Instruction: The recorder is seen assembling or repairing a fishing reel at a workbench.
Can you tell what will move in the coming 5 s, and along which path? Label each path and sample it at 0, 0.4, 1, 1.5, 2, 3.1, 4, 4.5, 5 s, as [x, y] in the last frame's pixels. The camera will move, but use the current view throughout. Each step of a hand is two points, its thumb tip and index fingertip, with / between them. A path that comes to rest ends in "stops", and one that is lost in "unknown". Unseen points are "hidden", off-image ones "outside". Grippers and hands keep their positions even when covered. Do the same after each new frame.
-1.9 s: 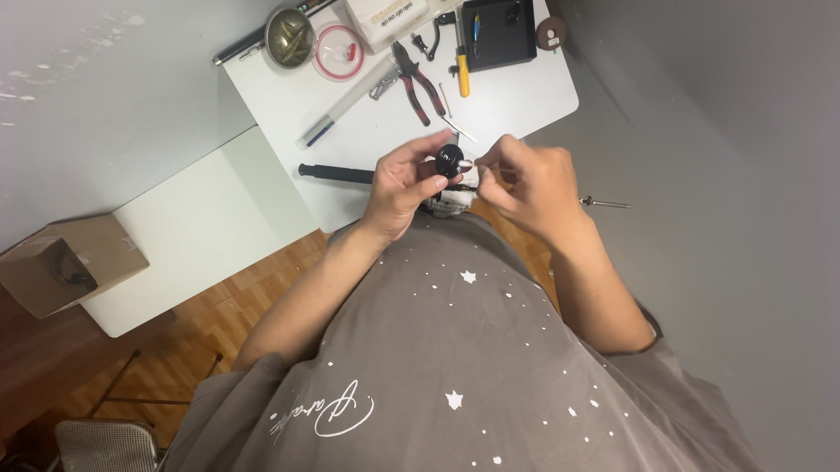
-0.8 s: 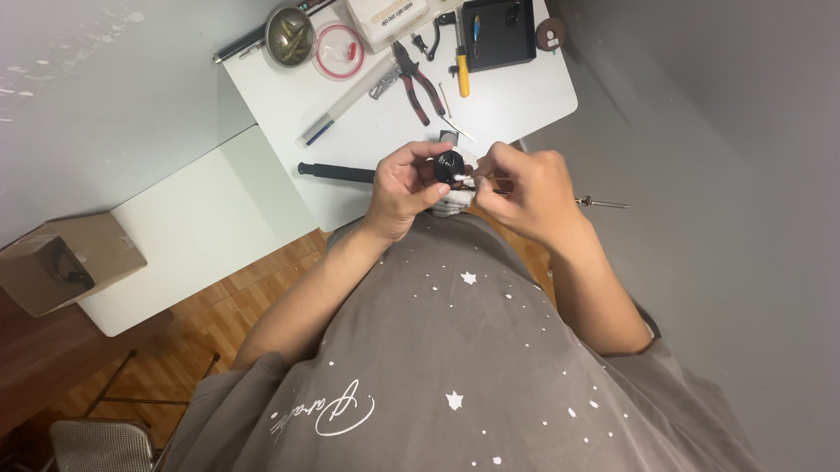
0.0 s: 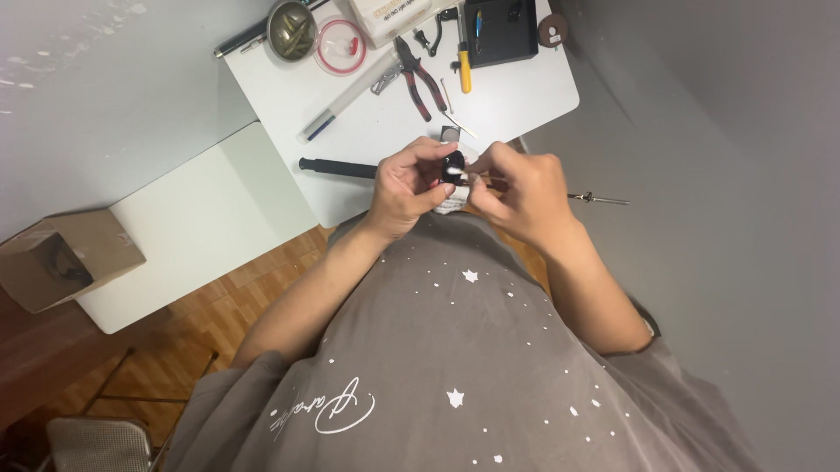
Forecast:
black round reel drag knob: [453, 167] [451, 164] [384, 161] [378, 163] [410, 153] [457, 190] stops
cotton swab: [470, 173] [468, 168] [452, 95] [441, 87] [449, 96] stops
left hand: [451, 188]/[457, 149] [449, 185]/[453, 146] [375, 174]/[383, 142] [380, 176]/[373, 149] [400, 161]/[411, 148] [441, 202]/[447, 175] [440, 204]/[440, 183] stops
right hand: [477, 176]/[485, 172] [479, 170]/[485, 172] [456, 91]/[452, 96] [452, 86]/[452, 78] [459, 138]/[461, 113] [460, 204]/[458, 181] stops

